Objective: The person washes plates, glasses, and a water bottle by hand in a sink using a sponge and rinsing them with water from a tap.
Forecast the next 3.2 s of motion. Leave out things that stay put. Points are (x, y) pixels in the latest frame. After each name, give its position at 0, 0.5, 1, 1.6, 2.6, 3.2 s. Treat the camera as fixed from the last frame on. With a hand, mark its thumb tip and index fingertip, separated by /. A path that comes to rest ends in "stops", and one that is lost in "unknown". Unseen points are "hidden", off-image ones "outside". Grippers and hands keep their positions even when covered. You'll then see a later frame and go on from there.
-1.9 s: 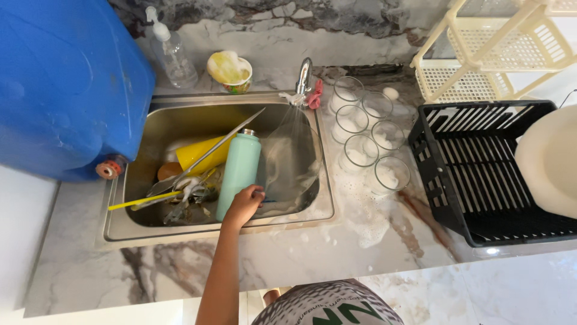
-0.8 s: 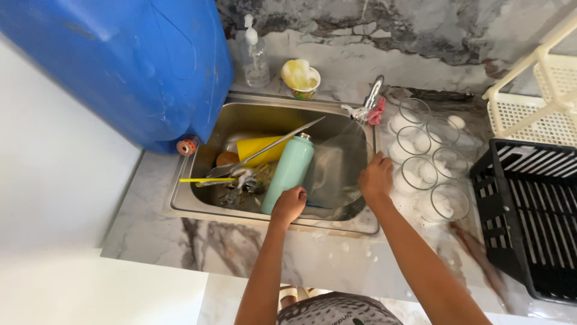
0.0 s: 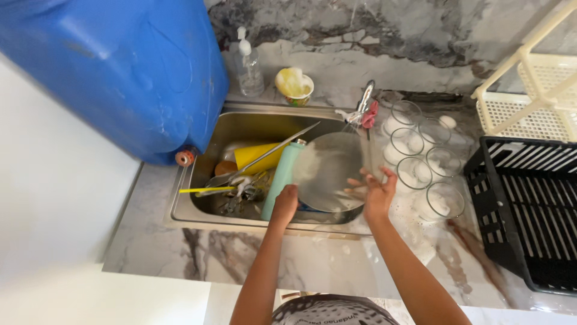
clear glass plate: (332, 172) (317, 173) (317, 173) (318, 176) (315, 175) (315, 172)
left hand: (295, 188)/(301, 195) (294, 187)/(285, 175) (296, 190)/(285, 178) (295, 194)/(285, 186) (290, 190)/(284, 181) (293, 186)/(284, 174)
right hand: (370, 179)/(384, 172) (348, 183)/(356, 170) (346, 185)/(354, 170) (352, 192)/(358, 165) (344, 192)/(351, 167) (343, 190)/(351, 169)

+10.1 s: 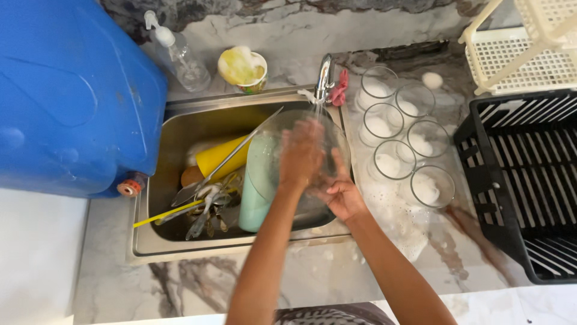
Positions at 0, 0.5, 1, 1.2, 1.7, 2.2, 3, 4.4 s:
left hand: (321, 150)/(309, 124) (307, 220)/(307, 194) (274, 181)/(270, 186) (257, 173)/(260, 183) (264, 185)/(261, 180) (284, 201)/(272, 184) (280, 211)/(258, 178) (277, 201)/(257, 187)
right hand: (329, 196)/(336, 154) (331, 201)/(338, 155) (340, 169)/(329, 164) (331, 171)/(328, 173) (337, 178)/(333, 161) (345, 186)/(341, 162) (340, 191)/(337, 164) (337, 192)/(337, 164)

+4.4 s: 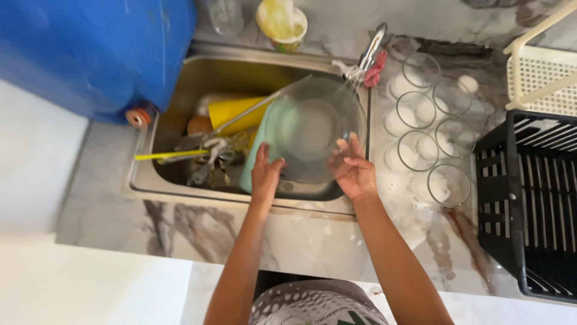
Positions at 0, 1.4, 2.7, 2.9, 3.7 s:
clear glass plate: (314, 129) (325, 133) (304, 127) (305, 126) (302, 139)
left hand: (284, 161)/(265, 144) (286, 168)/(267, 138) (260, 164)/(262, 139) (258, 160)/(262, 141) (256, 154)/(259, 142)
right hand: (347, 166)/(353, 138) (356, 172)/(360, 139) (353, 159)/(349, 132) (351, 161)/(349, 132) (324, 169)/(326, 135)

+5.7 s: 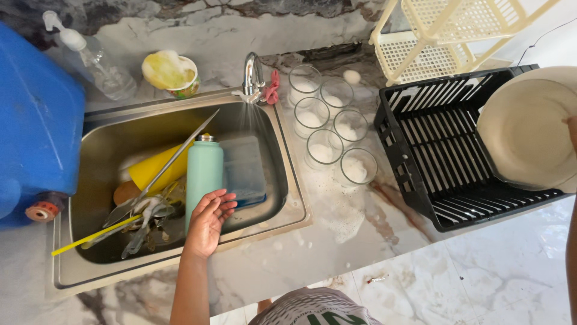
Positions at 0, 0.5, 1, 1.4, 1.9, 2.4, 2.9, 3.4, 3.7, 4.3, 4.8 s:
clear glass plate: hidden hidden (522, 140) (502, 150) (502, 150) hidden hidden hidden hidden hidden hidden
clear drinking glass: (357, 168) (357, 168) (357, 168) (357, 167) (259, 206) (228, 201) (213, 198) (232, 176) (240, 169) (240, 181) (239, 179)
left hand: (219, 204)/(224, 195) (220, 204)/(225, 196) (220, 204)/(225, 197) (222, 204)/(225, 196) (245, 214)/(244, 194) (247, 211)/(221, 192) (235, 195)/(209, 189) (257, 181)/(228, 176) (261, 173)/(244, 154) (253, 189)/(249, 192) (248, 186)/(250, 190)

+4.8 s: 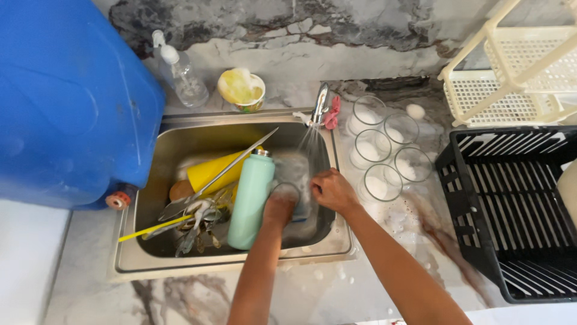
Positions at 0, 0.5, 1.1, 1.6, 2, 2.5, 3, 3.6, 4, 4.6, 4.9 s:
clear drinking glass: (285, 197) (285, 203) (290, 198) (285, 195) (291, 204) (293, 204) (292, 202) (293, 193) (304, 173) (310, 161) (311, 150)
left hand: (292, 205)/(293, 209) (294, 219)/(295, 210) (285, 183)/(289, 193) (280, 191)/(284, 200) (280, 191)/(289, 200) (290, 199)/(290, 200) (297, 194)/(289, 201) (297, 192)/(298, 194) (287, 169)/(290, 173) (317, 152)/(314, 153) (330, 166)/(324, 167)
right hand: (311, 191)/(314, 194) (311, 191)/(315, 195) (310, 192)/(314, 195) (311, 191)/(315, 194) (310, 191)/(314, 194) (309, 192)/(313, 194) (310, 191)/(313, 194) (309, 188)/(310, 190) (305, 187)/(315, 151) (301, 184)/(317, 154) (302, 184)/(316, 163)

